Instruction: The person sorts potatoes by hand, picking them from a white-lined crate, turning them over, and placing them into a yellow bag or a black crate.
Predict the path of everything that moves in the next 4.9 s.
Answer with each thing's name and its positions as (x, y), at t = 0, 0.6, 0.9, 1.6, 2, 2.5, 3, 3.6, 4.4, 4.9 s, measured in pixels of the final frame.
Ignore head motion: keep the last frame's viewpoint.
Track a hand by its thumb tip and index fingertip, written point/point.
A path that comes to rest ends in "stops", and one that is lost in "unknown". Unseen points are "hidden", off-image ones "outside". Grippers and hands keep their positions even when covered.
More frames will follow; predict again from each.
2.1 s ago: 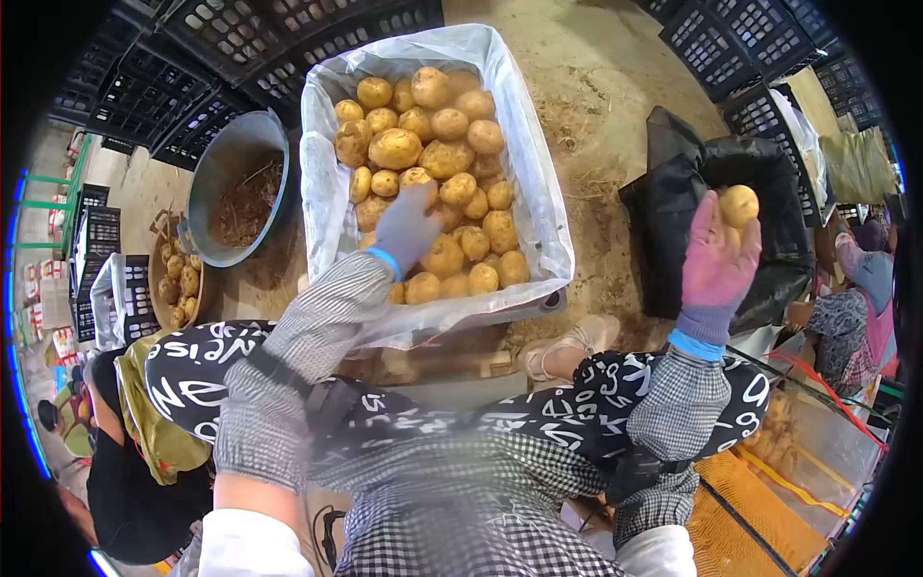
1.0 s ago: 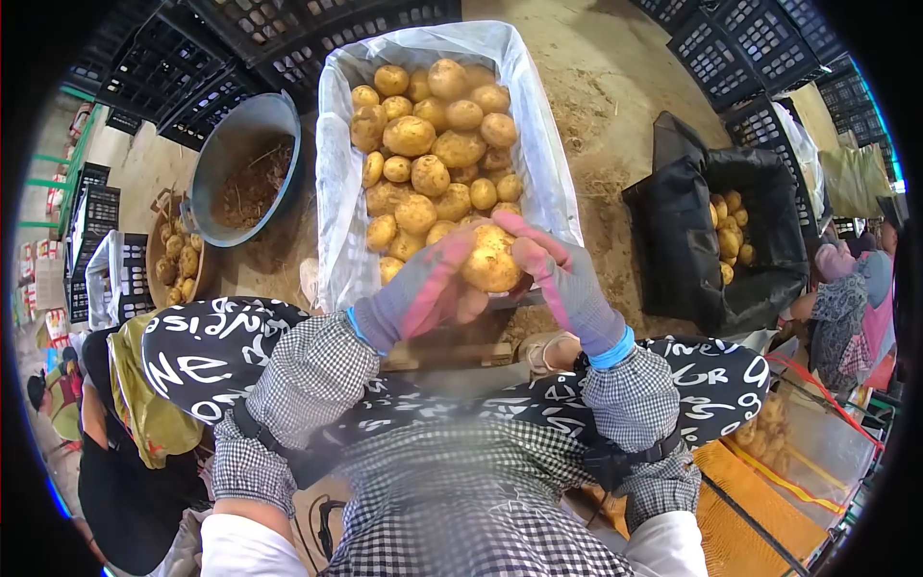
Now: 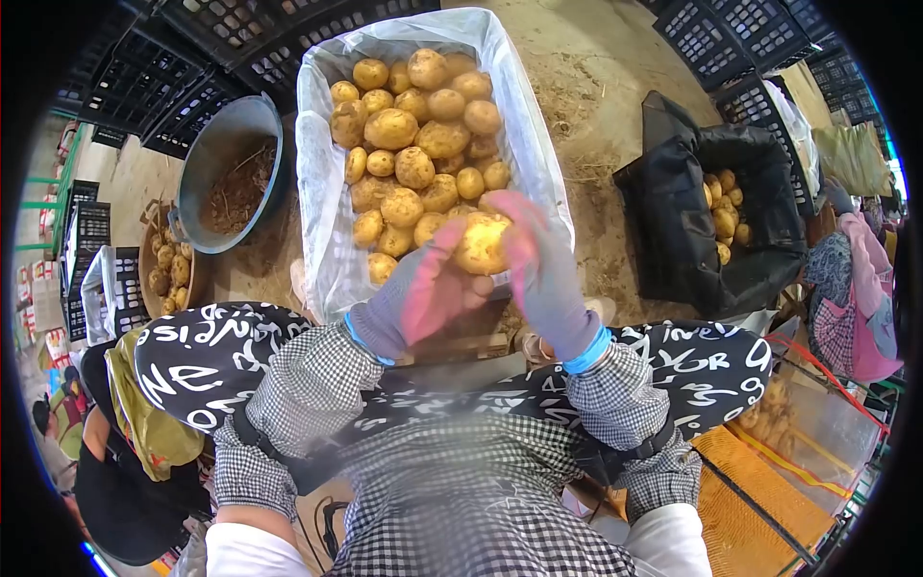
yellow potato: (483, 242) (482, 239) (476, 232) (474, 229) (500, 242) (741, 206) hidden hidden hidden hidden
yellow potato: (482, 117) (482, 117) (482, 117) (482, 117) (482, 117) (478, 131) (472, 149) (470, 266) (481, 251) (478, 236)
left hand: (445, 223)/(493, 231) (454, 231)/(485, 217) (460, 235)/(472, 196) (481, 280)/(465, 186) (497, 283)/(494, 211) (488, 131)/(488, 109) (470, 153)/(460, 159) (473, 273)/(471, 235) (437, 237)/(474, 244) (469, 277)/(453, 204)
right hand: (509, 231)/(502, 203) (516, 234)/(514, 199) (479, 263)/(486, 206) (537, 217)/(528, 196) (542, 215)/(525, 194) (735, 231)/(728, 201) (579, 199)/(586, 164) (488, 245)/(480, 235) (481, 261)/(488, 198) (506, 220)/(496, 200)

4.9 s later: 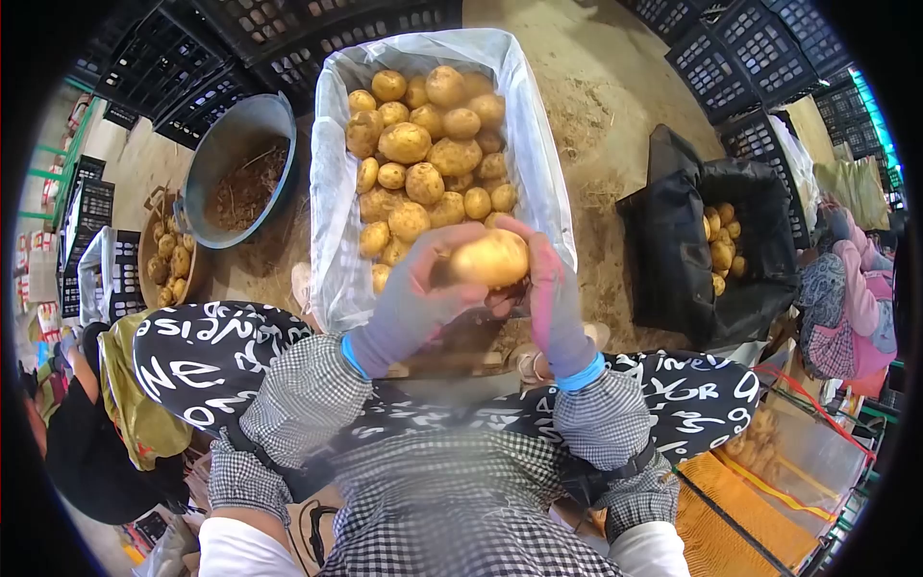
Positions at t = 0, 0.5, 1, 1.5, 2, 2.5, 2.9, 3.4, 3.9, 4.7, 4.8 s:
yellow potato: (490, 260) (480, 270) (484, 273) (492, 278) (473, 251) (696, 232) hidden hidden hidden hidden hidden
yellow potato: (375, 238) (375, 238) (375, 238) (375, 238) (375, 238) (375, 239) (406, 242) (495, 282) (484, 266) (468, 254) (478, 258)
left hand: (478, 297)/(467, 226) (479, 309)/(475, 227) (484, 314)/(493, 249) (490, 315)/(491, 249) (441, 259)/(453, 240) (377, 212)/(375, 198) (407, 256)/(408, 224) (494, 322)/(493, 263) (489, 303)/(477, 233) (479, 293)/(462, 224) (484, 297)/(465, 226)
right hand: (519, 247)/(507, 225) (499, 270)/(505, 220) (499, 278)/(493, 240) (526, 260)/(500, 241) (479, 298)/(494, 232) (719, 237)/(704, 218) (576, 231)/(569, 205) (496, 267)/(506, 251) (504, 266)/(504, 230) (481, 302)/(485, 265) (509, 267)/(517, 240)

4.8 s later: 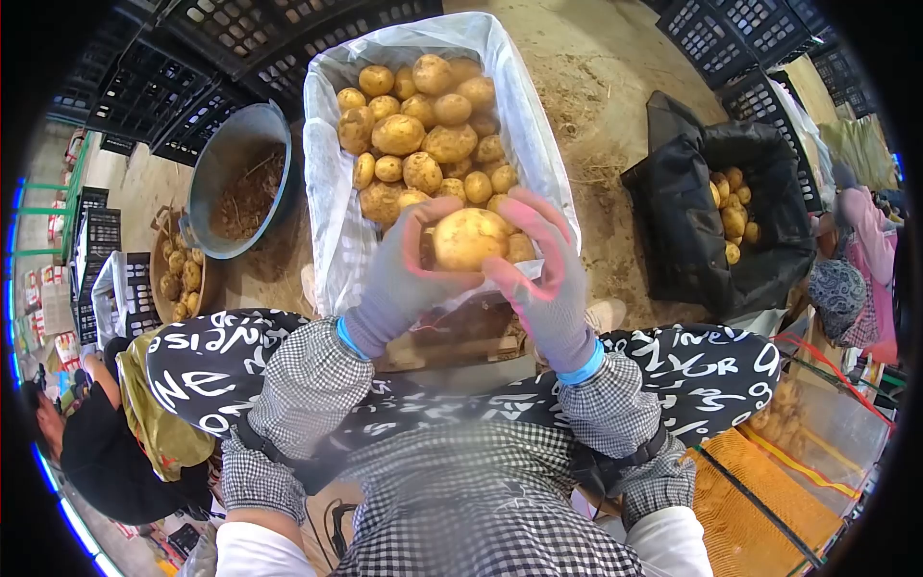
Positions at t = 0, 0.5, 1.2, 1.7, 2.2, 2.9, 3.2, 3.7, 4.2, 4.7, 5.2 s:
yellow potato: (470, 241) (475, 251) (481, 242) (488, 252) (716, 197) hidden hidden hidden hidden hidden hidden
yellow potato: (386, 273) (386, 273) (386, 273) (386, 273) (386, 273) (403, 249) (410, 238) (446, 253) (462, 257) (485, 267) (471, 271)
left hand: (480, 280)/(457, 209) (484, 289)/(463, 220) (492, 279)/(467, 213) (459, 237)/(498, 279) (394, 252)/(390, 236) (393, 287)/(383, 268) (416, 268)/(401, 225) (468, 282)/(462, 212) (439, 224)/(471, 217) (457, 246)/(474, 219) (438, 232)/(492, 255)
right hand: (501, 246)/(506, 217) (512, 237)/(508, 228) (534, 225)/(520, 194) (484, 267)/(492, 205) (733, 192)/(728, 180) (626, 203)/(597, 174) (562, 213)/(552, 192) (467, 297)/(470, 214) (498, 249)/(502, 211) (520, 228)/(500, 210) (468, 270)/(490, 225)

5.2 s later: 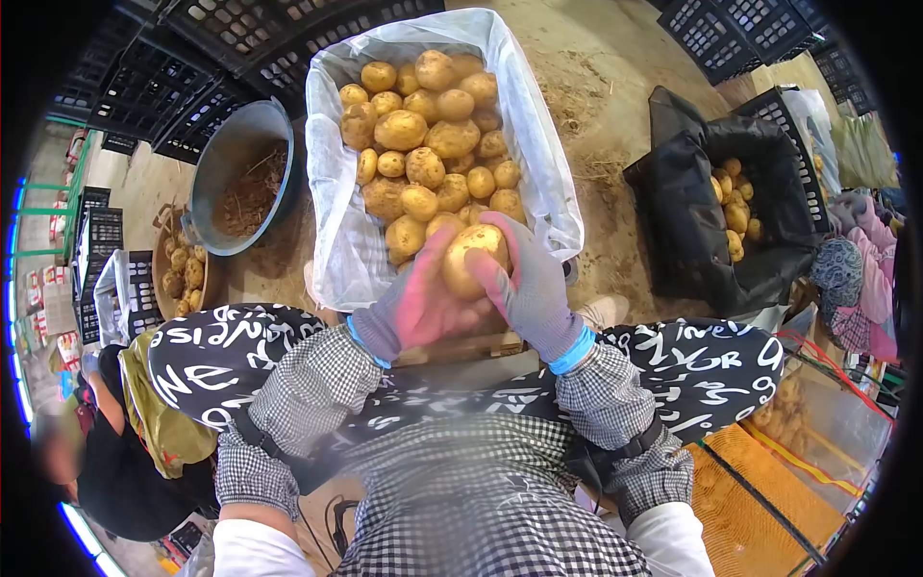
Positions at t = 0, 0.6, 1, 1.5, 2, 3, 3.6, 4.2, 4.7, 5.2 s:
yellow potato: (476, 261) (475, 273) (471, 258) (469, 271) (495, 244) (481, 241) (479, 246) (671, 175) hidden hidden
yellow potato: (420, 202) (420, 202) (420, 202) (420, 202) (420, 202) (420, 202) (420, 202) (420, 202) (462, 208) (467, 237)
left hand: (442, 225)/(496, 248) (442, 239)/(490, 260) (465, 241)/(463, 233) (459, 246)/(444, 248) (489, 264)/(464, 203) (437, 211)/(463, 217) (497, 284)/(476, 235) (404, 196)/(400, 159) (467, 243)/(461, 171) (476, 250)/(464, 188)
right hand: (472, 262)/(494, 217) (500, 246)/(493, 227) (467, 293)/(482, 209) (458, 303)/(470, 228) (511, 232)/(500, 199) (482, 255)/(498, 199) (525, 217)/(496, 206) (702, 183)/(671, 161) (501, 226)/(512, 184) (468, 276)/(489, 198)

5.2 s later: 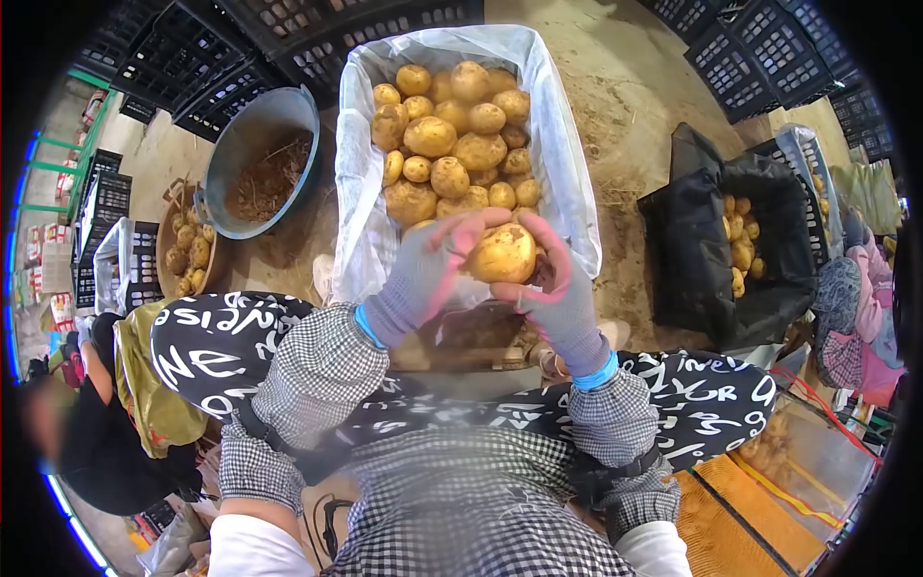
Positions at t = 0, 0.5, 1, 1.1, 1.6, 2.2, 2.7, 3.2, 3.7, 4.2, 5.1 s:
yellow potato: (502, 254) (510, 249) (526, 244) (512, 250) (512, 259) (512, 246) (631, 220) hidden hidden hidden hidden
large yellow potato: (424, 242) (424, 242) (424, 242) (424, 242) (424, 242) (424, 242) (424, 242) (431, 239) (519, 255) (494, 260) (497, 267)
left hand: (511, 268)/(502, 205) (497, 253)/(503, 213) (515, 289)/(516, 213) (522, 295)/(510, 210) (513, 305)/(503, 215) (516, 281)/(505, 206) (441, 222)/(427, 215) (442, 256)/(417, 229) (489, 239)/(497, 218) (482, 233)/(490, 213) (471, 222)/(489, 252)
right hand: (495, 291)/(522, 217) (505, 284)/(536, 224) (512, 276)/(555, 221) (512, 276)/(546, 224) (506, 273)/(526, 219) (550, 250)/(550, 214) (633, 221)/(639, 193) (670, 220)/(651, 194) (517, 278)/(530, 212) (545, 253)/(524, 221) (486, 296)/(509, 242)

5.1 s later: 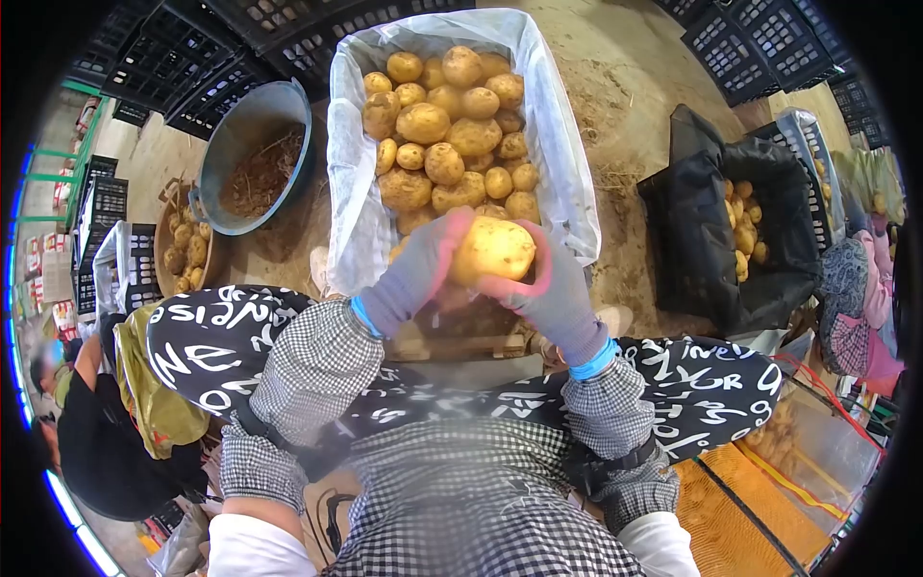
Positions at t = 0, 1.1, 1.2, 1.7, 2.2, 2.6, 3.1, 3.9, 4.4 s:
large yellow potato: (490, 252) (538, 246) (616, 221) hidden hidden hidden hidden hidden hidden
yellow potato: (444, 163) (444, 163) (444, 163) (473, 168) (514, 248) (508, 238) (519, 247) (533, 249) (524, 256)
left hand: (463, 207)/(484, 237) (510, 224)/(506, 254) (491, 192)/(471, 180) (499, 184)/(467, 135) (513, 252)/(505, 207) (507, 244)/(499, 197) (500, 219)/(514, 213) (508, 225)/(524, 207) (501, 245)/(507, 209)
right hand: (480, 283)/(503, 226) (574, 222)/(550, 206) (644, 206)/(617, 193) (658, 198)/(653, 176) (504, 282)/(525, 210) (506, 277)/(526, 211) (496, 285)/(536, 203) (506, 284)/(545, 205) (505, 302)/(520, 203)

